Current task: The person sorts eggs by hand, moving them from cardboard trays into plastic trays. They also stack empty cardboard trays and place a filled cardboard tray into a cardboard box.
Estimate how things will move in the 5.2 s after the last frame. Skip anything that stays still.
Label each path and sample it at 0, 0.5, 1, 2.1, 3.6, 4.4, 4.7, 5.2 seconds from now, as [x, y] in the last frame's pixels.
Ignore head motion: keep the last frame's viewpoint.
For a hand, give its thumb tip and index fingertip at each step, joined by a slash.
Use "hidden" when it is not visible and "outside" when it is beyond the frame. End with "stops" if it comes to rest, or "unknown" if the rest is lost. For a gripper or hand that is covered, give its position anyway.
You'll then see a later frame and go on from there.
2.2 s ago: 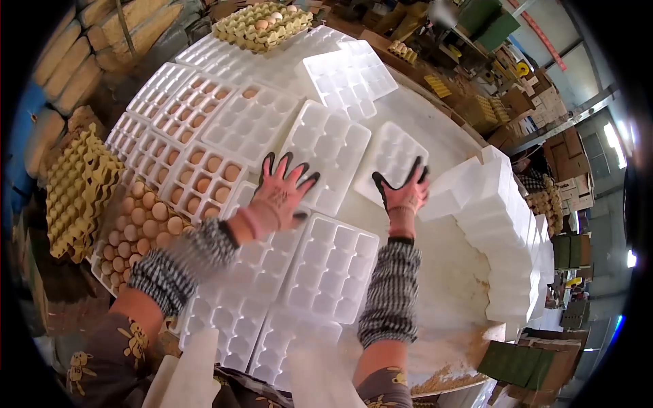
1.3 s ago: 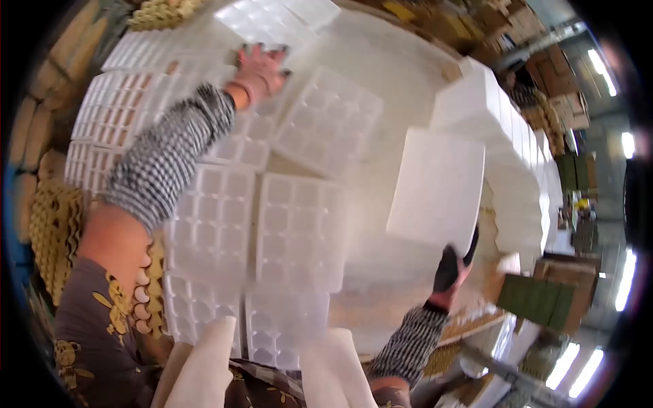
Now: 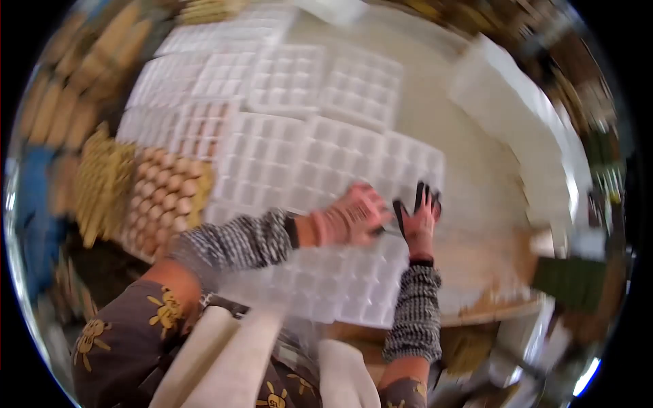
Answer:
empty cardboard egg tray: [102, 184] [102, 184] [98, 132] [316, 212] stops
white plastic egg tray: [410, 173] [384, 178] [384, 178] hidden hidden hidden hidden hidden
handful of eggs: hidden hidden hidden [118, 210] [108, 149] [157, 71] hidden hidden
handful of eggs: hidden hidden hidden [139, 237] [139, 180] [151, 64] hidden hidden
left hand: [379, 234]/[384, 219] [119, 220]/[94, 203] [83, 189]/[76, 176] [117, 227]/[117, 211] [106, 159]/[108, 139] [158, 69]/[158, 58] [153, 75]/[154, 65] [119, 110]/[125, 100]
right hand: [403, 209]/[429, 192] [334, 206]/[344, 187] [147, 229]/[161, 209] [135, 244]/[136, 229] [144, 177]/[137, 179] [146, 71]/[153, 63] [154, 64]/[162, 52] [151, 140]/[159, 119]

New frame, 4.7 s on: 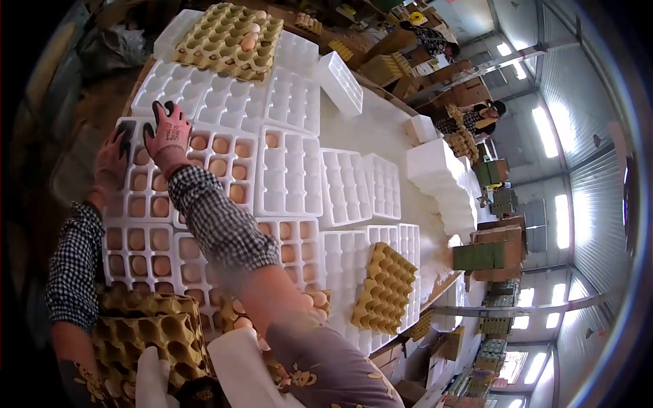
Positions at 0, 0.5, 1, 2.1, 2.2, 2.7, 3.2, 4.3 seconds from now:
handful of eggs: hidden [274, 295] [305, 323] [339, 289] [335, 285] [323, 276] [301, 202] [300, 204]
handful of eggs: hidden hidden hidden [270, 326] [276, 312] [137, 131] [269, 190] hidden
brown egg: hidden hidden hidden hidden hidden [321, 244] hidden [314, 265]
left hand: [121, 151]/[121, 131] [162, 268]/[167, 245] [236, 315]/[245, 291] [273, 333]/[272, 315] [277, 323]/[275, 302] [151, 131]/[134, 120] [268, 196]/[269, 181] [283, 326]/[283, 306]
right hand: [145, 141]/[155, 116] [267, 299]/[261, 270] [303, 326]/[296, 304] [339, 292]/[333, 277] [352, 276]/[331, 270] [338, 275]/[318, 256] [297, 205]/[301, 189] [347, 302]/[343, 291]

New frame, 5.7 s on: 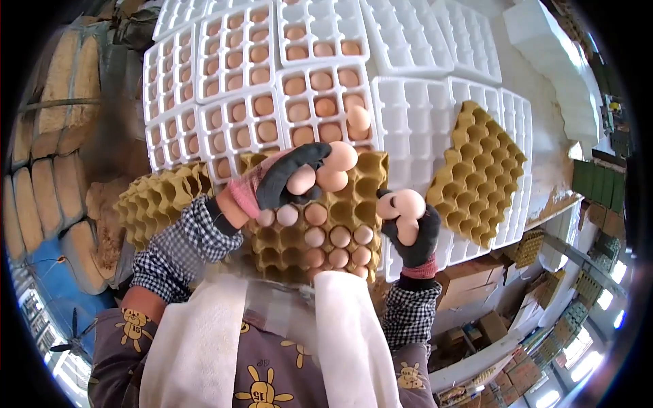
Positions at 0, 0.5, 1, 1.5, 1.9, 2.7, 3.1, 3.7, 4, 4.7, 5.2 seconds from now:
handful of eggs: [325, 169] [300, 26] [301, 5] hidden hidden hidden hidden hidden hidden hidden hidden
handful of eggs: [402, 211] [376, 83] [342, 2] [335, 4] hidden hidden hidden hidden hidden hidden hidden
brown egg: [358, 118] [358, 118] [358, 118] [358, 118] [327, 2] hidden hidden hidden hidden hidden hidden
handful of eggs: hidden hidden hidden hidden hidden hidden [345, 264] [362, 271] [406, 289] [438, 244] [440, 268]
left hand: [310, 153]/[326, 152] [306, 42]/[295, 20] [314, 12]/outside [309, 16]/outside [308, 15]/outside [257, 217]/[259, 185] [302, 291]/[303, 270] [303, 275]/[309, 253] [309, 270]/[305, 252] [408, 263]/[416, 244] [302, 284]/[295, 263]
right hand: [402, 210]/[396, 197] [381, 81]/[374, 71] [335, 2]/outside [349, 37]/[353, 16] [318, 15]/outside [292, 231]/[280, 200] [339, 290]/[331, 271] [358, 286]/[358, 267] [407, 289]/[416, 276] [425, 247]/[438, 230] [363, 276]/[355, 260]

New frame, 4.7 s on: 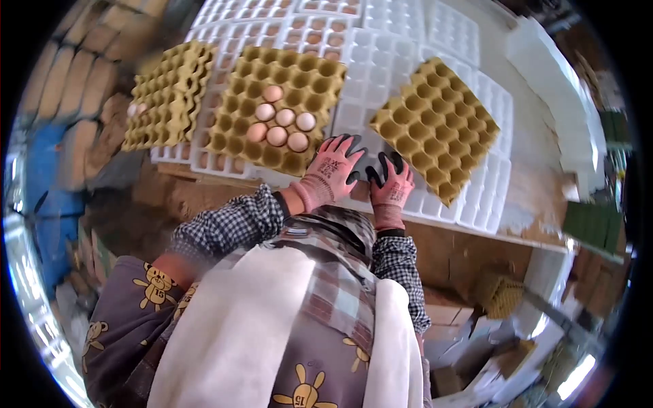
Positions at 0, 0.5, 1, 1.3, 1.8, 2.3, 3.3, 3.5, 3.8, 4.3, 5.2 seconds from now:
empty cardboard egg tray: [436, 128] [436, 128] [436, 128] [436, 128] [436, 128] [436, 128] [436, 128] [436, 128] [436, 128] [436, 128] [273, 77]
handful of eggs: hidden [241, 122] [257, 102] [266, 100] [249, 110] [331, 150] [347, 126] [347, 126] hidden hidden hidden
handful of eggs: [299, 129] [298, 127] [306, 122] [336, 137] [292, 110] [403, 158] hidden hidden hidden hidden hidden
left hand: [346, 174]/[356, 148] [234, 117]/[238, 107] [253, 119]/[259, 94] [262, 122]/[270, 104] [245, 110]/[245, 96] [335, 155]/[334, 134] [284, 101]/[272, 81] [284, 100]/[276, 81] [372, 135]/[377, 117] [418, 151]/[435, 128] [222, 160]/[225, 142]
right hand: [372, 175]/[387, 156] [293, 160]/[289, 133] [299, 128]/[304, 108] [320, 126]/[319, 110] [291, 111]/[297, 97] [410, 164]/[402, 148] [373, 140]/[381, 114] [373, 152]/[386, 125] [380, 161]/[396, 137] [515, 179]/[531, 188] [485, 125]/[496, 114]

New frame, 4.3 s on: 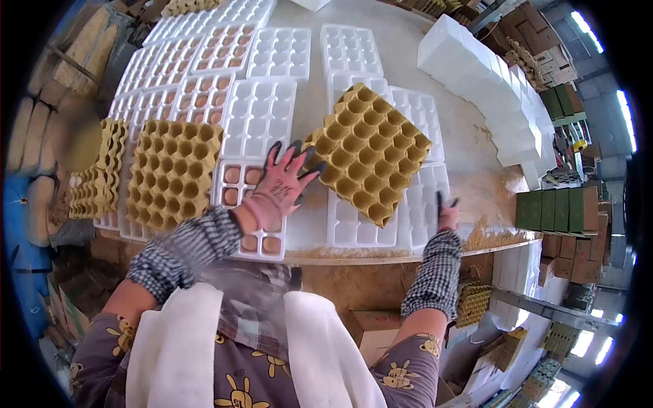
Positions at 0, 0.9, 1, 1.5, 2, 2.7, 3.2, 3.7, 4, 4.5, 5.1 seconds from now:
empty cardboard egg tray: [367, 153] [154, 155] [160, 168] [168, 164] [190, 170] [127, 158] [127, 158] [161, 155] hidden hidden hidden
cardboard egg tray: [173, 173] [173, 173] [173, 173] [172, 175] [193, 175] hidden hidden hidden hidden hidden hidden
stack of cardboard trays with two eggs: [97, 171] [97, 171] [97, 171] [97, 171] [97, 171] [90, 173] [68, 172] [109, 138] [140, 149] [151, 152] [170, 158]
left hand: [296, 198]/[309, 172] [128, 234]/[127, 219] [140, 240]/[142, 226] [139, 227]/[141, 218] [107, 222]/[100, 207] [66, 210]/[68, 203] [50, 236]/[47, 227] [69, 180]/[70, 166] [111, 189]/[115, 184] [130, 221]/[129, 205] [135, 205]/[136, 192]
right hand: [436, 195]/[460, 198] [382, 149]/[394, 134] [369, 153]/[381, 137] [198, 222]/[216, 195] [207, 228]/[226, 203] [119, 163]/[127, 157] [105, 166]/[114, 154] [152, 212]/[160, 205] [174, 211]/[185, 201] [193, 193]/[209, 163] [207, 209]/[220, 188]

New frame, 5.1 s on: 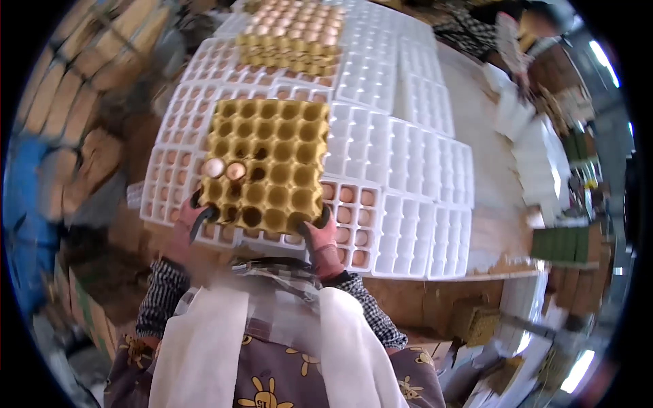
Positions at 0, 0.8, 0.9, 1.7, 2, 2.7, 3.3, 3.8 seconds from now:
stack of cardboard trays with two eggs: [265, 163] [210, 176] [211, 193] hidden hidden hidden hidden hidden
left hand: [208, 205]/[207, 191] [195, 175]/[182, 165] [281, 194]/[273, 178] [427, 345]/[428, 344] [406, 363]/[406, 366] [399, 361]/[400, 364] [415, 359]/[417, 356] [413, 363]/[420, 359]
right hand: [301, 221]/[314, 201] [339, 294]/[345, 283] [357, 315]/[361, 304] [402, 370]/[401, 364] [399, 375]/[399, 371] [393, 375]/[396, 373] [400, 370]/[403, 367] [385, 367]/[380, 367]

